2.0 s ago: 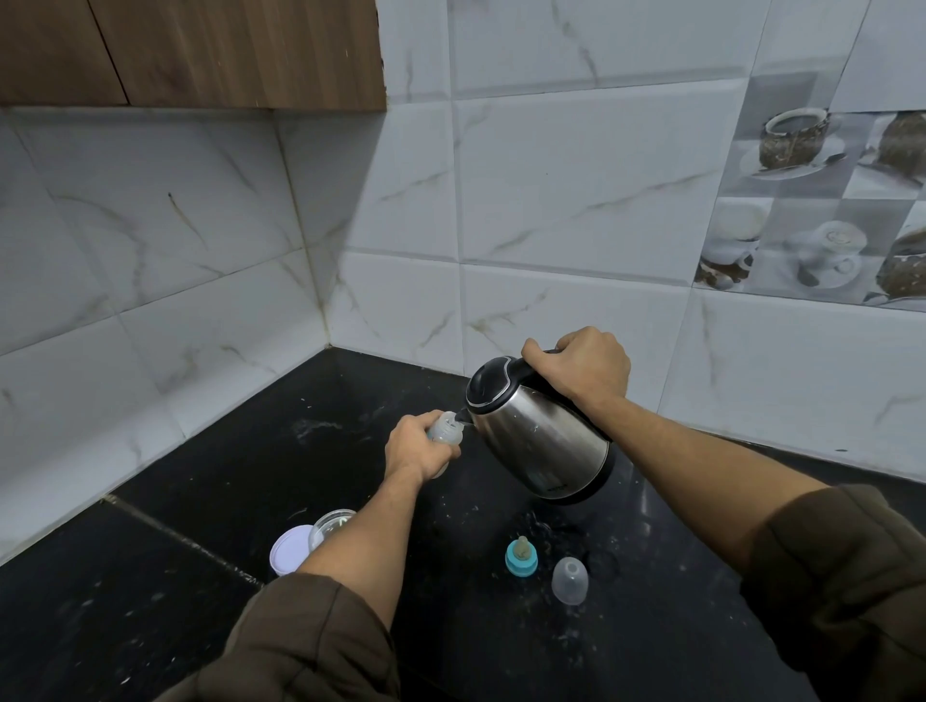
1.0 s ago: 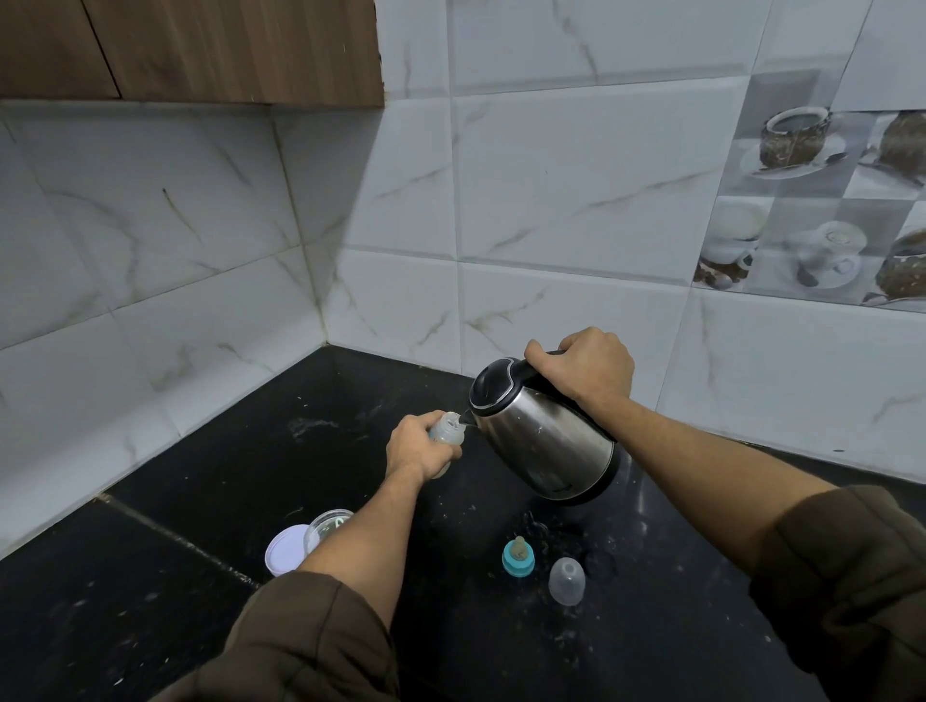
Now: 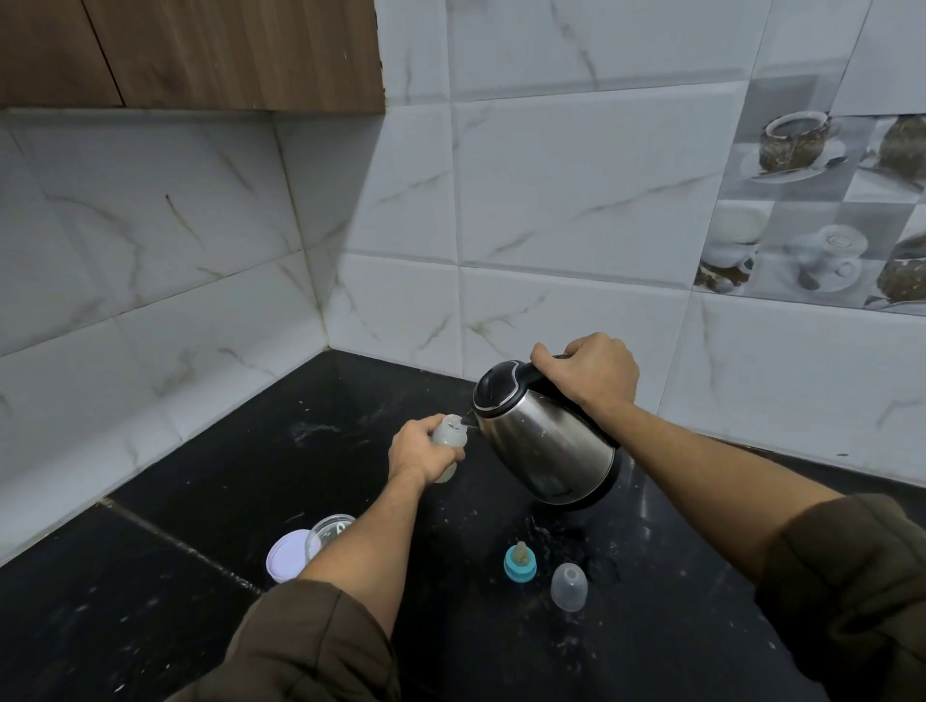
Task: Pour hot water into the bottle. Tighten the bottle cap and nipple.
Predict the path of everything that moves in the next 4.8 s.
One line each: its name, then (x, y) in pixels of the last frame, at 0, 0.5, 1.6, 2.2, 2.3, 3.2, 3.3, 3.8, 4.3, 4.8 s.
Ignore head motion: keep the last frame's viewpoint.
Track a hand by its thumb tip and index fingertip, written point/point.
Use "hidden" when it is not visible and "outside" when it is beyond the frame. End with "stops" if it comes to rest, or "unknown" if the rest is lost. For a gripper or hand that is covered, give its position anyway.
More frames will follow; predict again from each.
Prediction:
steel electric kettle: (548, 436) (542, 446) (562, 464) (555, 460) stops
clear baby bottle: (449, 443) (456, 445) (454, 478) (433, 507) (430, 516) (440, 532) (440, 533) (441, 538) stops
teal bottle ring with nipple: (519, 563) (519, 563) (519, 563) (519, 563) (519, 563) (511, 563) (493, 540) (438, 503) (431, 510) (436, 521)
left hand: (462, 455)/(455, 421) (469, 455)/(454, 421) (467, 490)/(452, 456) (451, 517)/(432, 485) (447, 525)/(427, 495) (458, 544)/(437, 512) stops
right hand: (542, 354)/(581, 376) (570, 367)/(602, 397) (619, 403)/(639, 430) (492, 388)/(495, 367) (470, 423)/(471, 410) (515, 567)/(518, 543) (495, 547)/(504, 526) (443, 516)/(443, 498) (436, 521)/(436, 500) (414, 513)/(456, 498)

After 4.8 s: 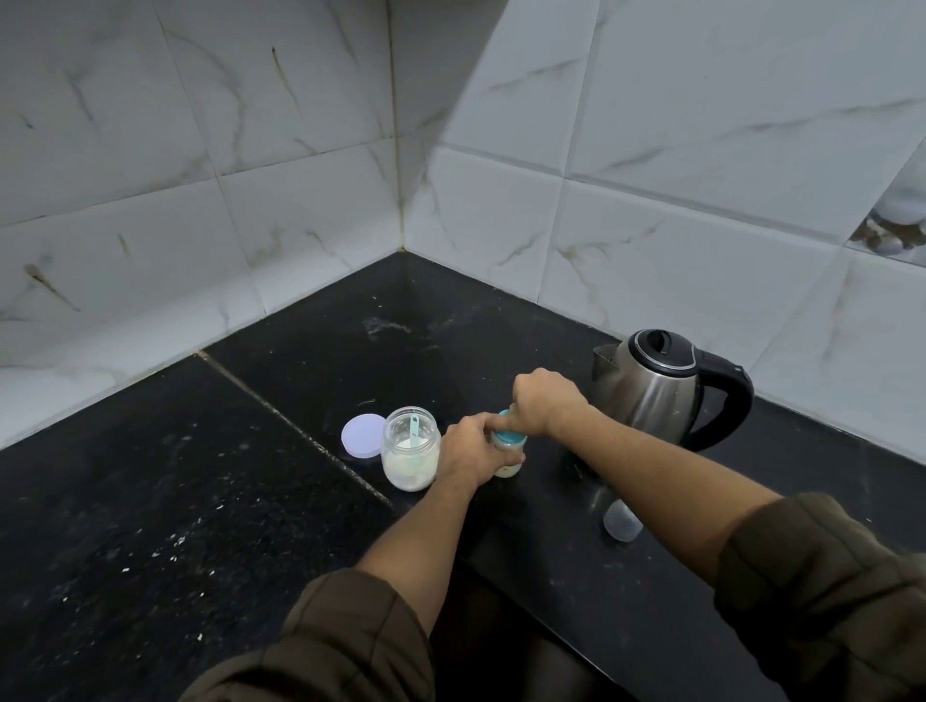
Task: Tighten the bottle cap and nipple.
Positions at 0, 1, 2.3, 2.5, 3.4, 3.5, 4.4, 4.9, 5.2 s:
clear dome bottle cap: (622, 522) (622, 522) (622, 522) (622, 522) (622, 522) (622, 522) (578, 476) (522, 400) (518, 409)
left hand: (522, 458)/(507, 431) (523, 458)/(509, 432) (517, 452)/(508, 436) (525, 458)/(510, 438) (523, 455)/(510, 433) (534, 458)/(514, 431) (539, 469)/(512, 432) (535, 461)/(511, 433) (535, 459)/(514, 430)
right hand: (486, 421)/(531, 416) (504, 435)/(517, 413) (499, 424)/(518, 411) (498, 428)/(515, 412) (496, 429)/(524, 410) (503, 438)/(534, 406) (566, 458)/(580, 445) (509, 405)/(522, 387) (507, 417)/(520, 399)

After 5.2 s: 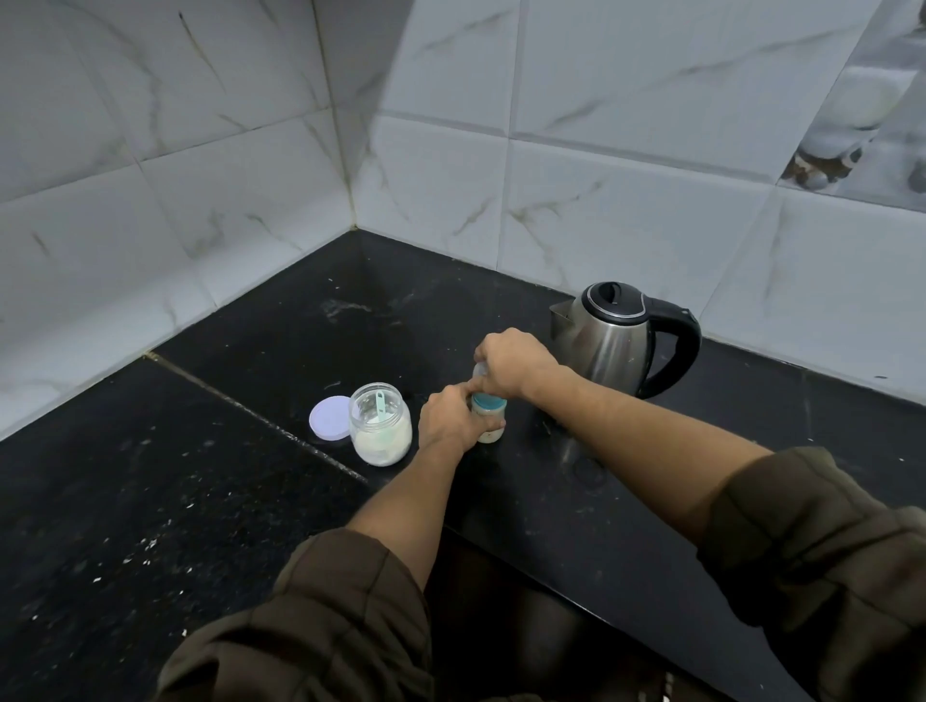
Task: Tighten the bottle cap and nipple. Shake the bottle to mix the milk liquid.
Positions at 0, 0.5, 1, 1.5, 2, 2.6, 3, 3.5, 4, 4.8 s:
clear baby bottle: (489, 424) (489, 423) (492, 409) (488, 316) (518, 149) (449, 168) (461, 159) (480, 128) (507, 85) (494, 100)
teal bottle ring with nipple: (488, 401) (488, 400) (490, 380) (486, 276) (567, 114) (468, 102) (480, 87) (513, 64) (563, 50) (547, 44)
clear dome bottle cap: (482, 373) (486, 381) (491, 362) (488, 253) (601, 92) (484, 61) (495, 47) (535, 24) (597, 34) (578, 13)
left hand: (502, 420)/(481, 395) (502, 420)/(479, 413) (494, 401)/(480, 399) (512, 293)/(484, 302) (414, 222)/(407, 207) (390, 249)/(390, 226) (396, 248)/(397, 228) stops
right hand: (472, 382)/(483, 364) (472, 393)/(487, 370) (481, 391)/(496, 325) (476, 325)/(495, 222) (512, 131)/(577, 93) (461, 108)/(499, 65) (473, 93)/(500, 60) (500, 63)/(532, 39) (538, 40)/(573, 42) (532, 41)/(563, 39)

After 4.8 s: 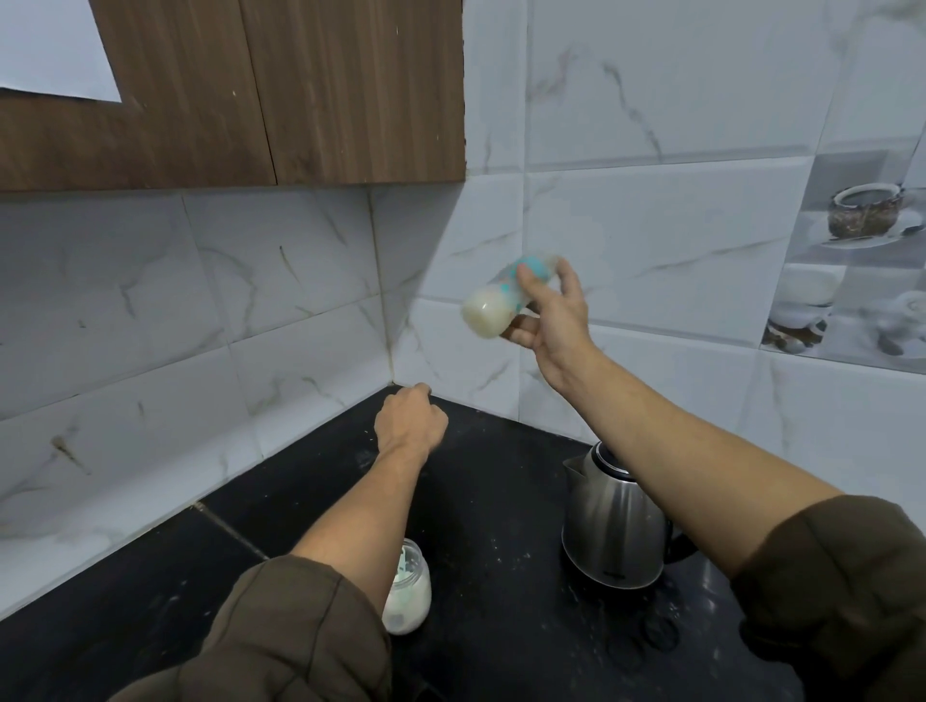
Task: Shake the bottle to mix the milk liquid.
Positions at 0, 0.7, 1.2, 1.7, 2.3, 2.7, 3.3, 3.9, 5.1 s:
clear baby bottle: (496, 305) (477, 345) (481, 329) (508, 302) (490, 323) (499, 310) (477, 343) (497, 305) (510, 291)
teal bottle ring with nipple: (532, 271) (490, 295) (501, 285) (546, 283) (527, 296) (533, 292) (492, 293) (529, 288) (542, 282)
clear dome bottle cap: (547, 261) (495, 277) (508, 269) (563, 278) (544, 288) (551, 286) (499, 277) (549, 281) (566, 276)
right hand: (520, 272)/(546, 264) (483, 302)/(499, 276) (502, 282)/(522, 268) (528, 274)/(549, 273) (510, 289)/(540, 282) (520, 281)/(527, 284) (484, 297)/(500, 278) (515, 274)/(527, 277) (534, 266)/(543, 273)

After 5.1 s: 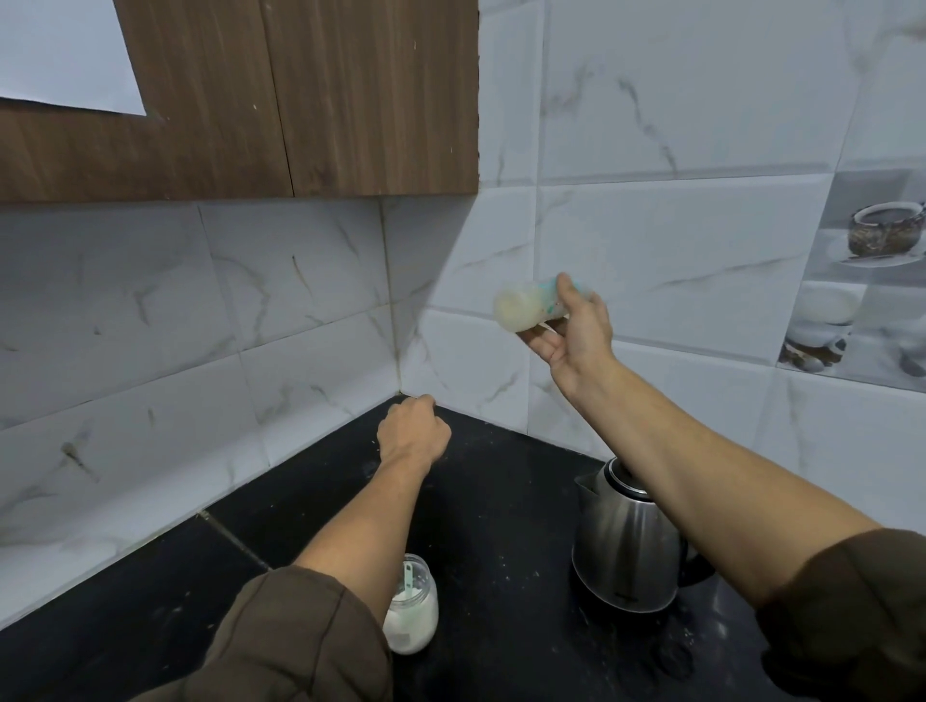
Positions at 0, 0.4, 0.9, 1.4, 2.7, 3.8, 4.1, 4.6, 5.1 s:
clear baby bottle: (524, 305) (518, 303) (529, 301) (505, 320) (504, 328) (502, 326) (491, 356) (493, 365) (503, 363)
teal bottle ring with nipple: (557, 297) (553, 293) (570, 287) (541, 277) hidden (516, 299) (486, 313) (488, 317) (502, 319)
clear dome bottle cap: (582, 291) (576, 287) (593, 284) (557, 262) hidden hidden (483, 300) (486, 301) (501, 305)
right hand: (549, 281)/(557, 288) (544, 276)/(557, 281) (550, 278)/(569, 275) (527, 281)/(560, 258) (513, 303)/(508, 321) (510, 292)/(504, 311) (487, 311)/(483, 319) (488, 314)/(482, 314) (509, 308)/(506, 319)

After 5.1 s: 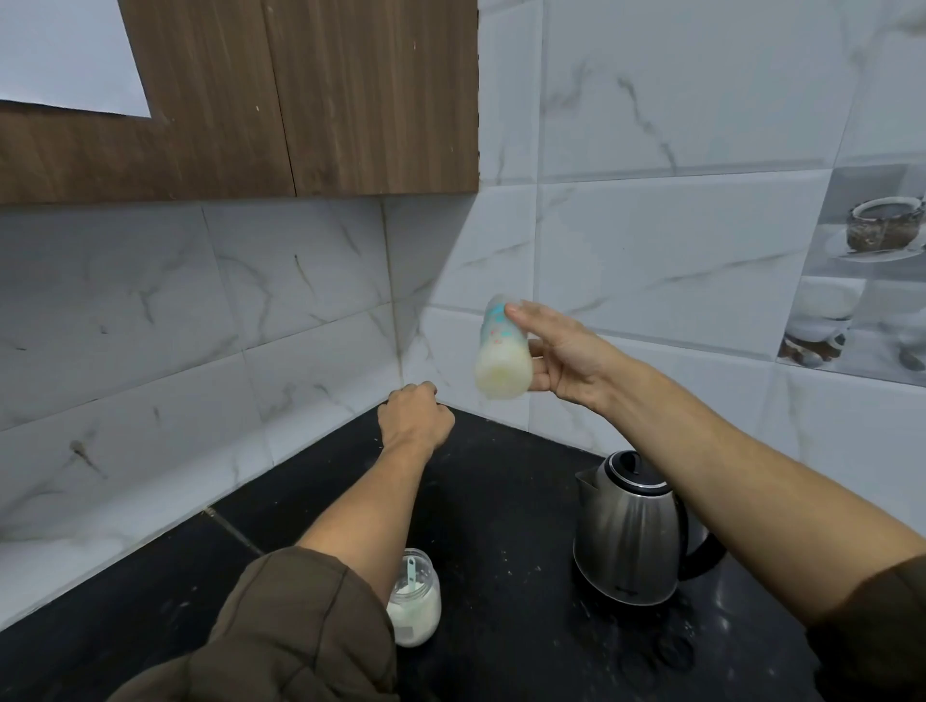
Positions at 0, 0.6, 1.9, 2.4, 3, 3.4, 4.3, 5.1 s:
clear baby bottle: (503, 359) (507, 316) (497, 295) (510, 293) (484, 349) (484, 357) (472, 361) (502, 304)
teal bottle ring with nipple: (502, 316) (538, 304) (527, 284) (537, 284) (485, 297) (488, 307) (471, 308) (535, 257)
clear dome bottle cap: (501, 301) hidden hidden hidden (488, 283) (489, 295) (472, 291) (552, 244)
right hand: (508, 304)/(506, 315) (515, 292)/(513, 310) (515, 269)/(513, 283) (520, 275)/(512, 290) (489, 293)/(490, 292) (482, 313)/(482, 311) (470, 310)/(467, 300) (520, 263)/(552, 238)

